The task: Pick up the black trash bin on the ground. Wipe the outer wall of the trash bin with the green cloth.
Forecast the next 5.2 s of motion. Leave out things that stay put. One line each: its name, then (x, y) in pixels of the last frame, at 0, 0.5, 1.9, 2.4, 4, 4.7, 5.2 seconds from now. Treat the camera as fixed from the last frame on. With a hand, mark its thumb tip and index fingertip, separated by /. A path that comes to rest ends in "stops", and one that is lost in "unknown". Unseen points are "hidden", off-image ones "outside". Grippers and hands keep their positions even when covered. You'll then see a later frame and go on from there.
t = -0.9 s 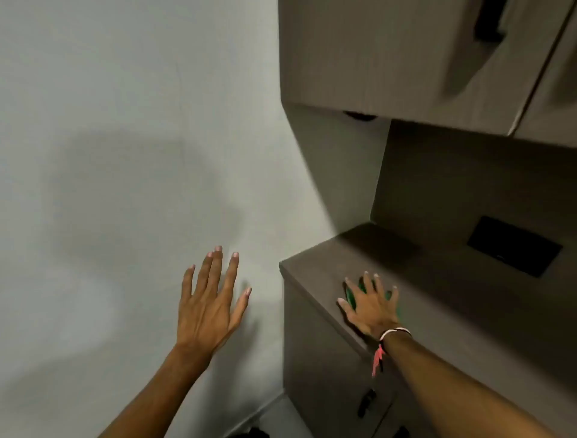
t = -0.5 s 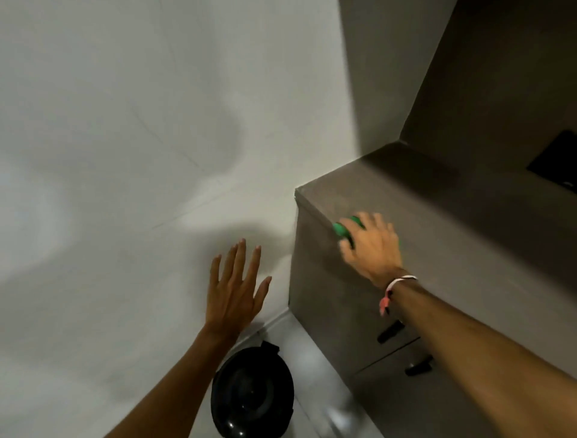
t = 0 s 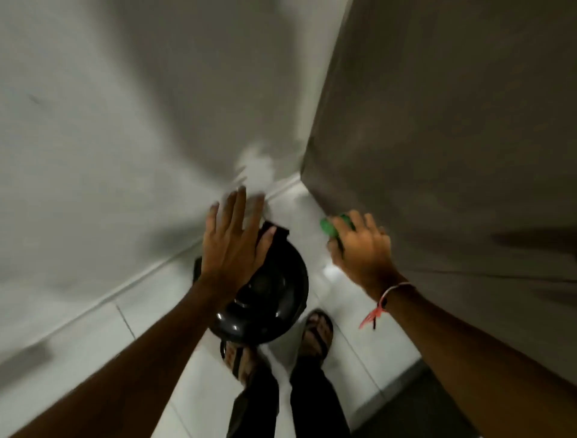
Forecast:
black trash bin: (261, 289) (248, 304) (204, 337) (201, 334) (206, 329) stops
green cloth: (337, 226) (320, 280) (205, 318) (207, 303) (242, 295) (223, 269) (239, 286)
left hand: (273, 223)/(257, 194) (275, 265)/(263, 258) (194, 359)/(173, 336) (177, 352)/(167, 326) (147, 338)/(159, 327) (168, 334)/(175, 330) (202, 342)/(199, 317)
right hand: (334, 242)/(333, 222) (318, 277)/(317, 267) (197, 320)/(199, 314) (207, 296)/(206, 288) (237, 286)/(236, 279) (220, 266)/(226, 271) (231, 277)/(229, 269)

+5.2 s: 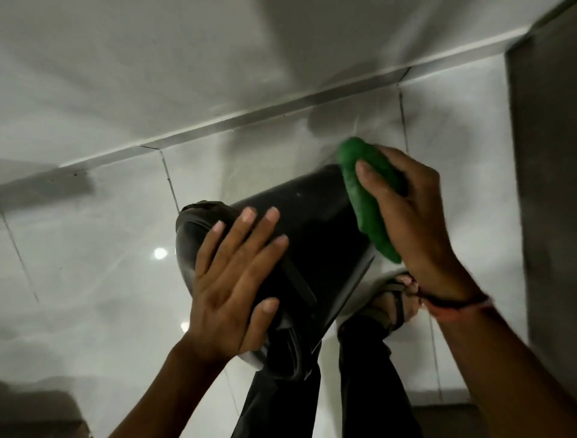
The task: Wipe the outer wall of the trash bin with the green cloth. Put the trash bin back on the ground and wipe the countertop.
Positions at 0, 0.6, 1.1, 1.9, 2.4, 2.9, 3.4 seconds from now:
black trash bin: (284, 253) (284, 284) (294, 299) (288, 312) (314, 317) (368, 241) hidden
green cloth: (368, 194) (356, 220) (361, 223) (335, 311) (438, 289) outside hidden
left hand: (274, 281)/(277, 223) (273, 301)/(247, 240) (305, 348)/(277, 269) (279, 382)/(282, 316) (350, 361)/(329, 290) (402, 106)/(349, 120) unknown
right hand: (357, 168)/(355, 151) (349, 213)/(356, 198) (356, 216)/(354, 209) (327, 309)/(335, 275) (446, 270)/(441, 267) outside unknown

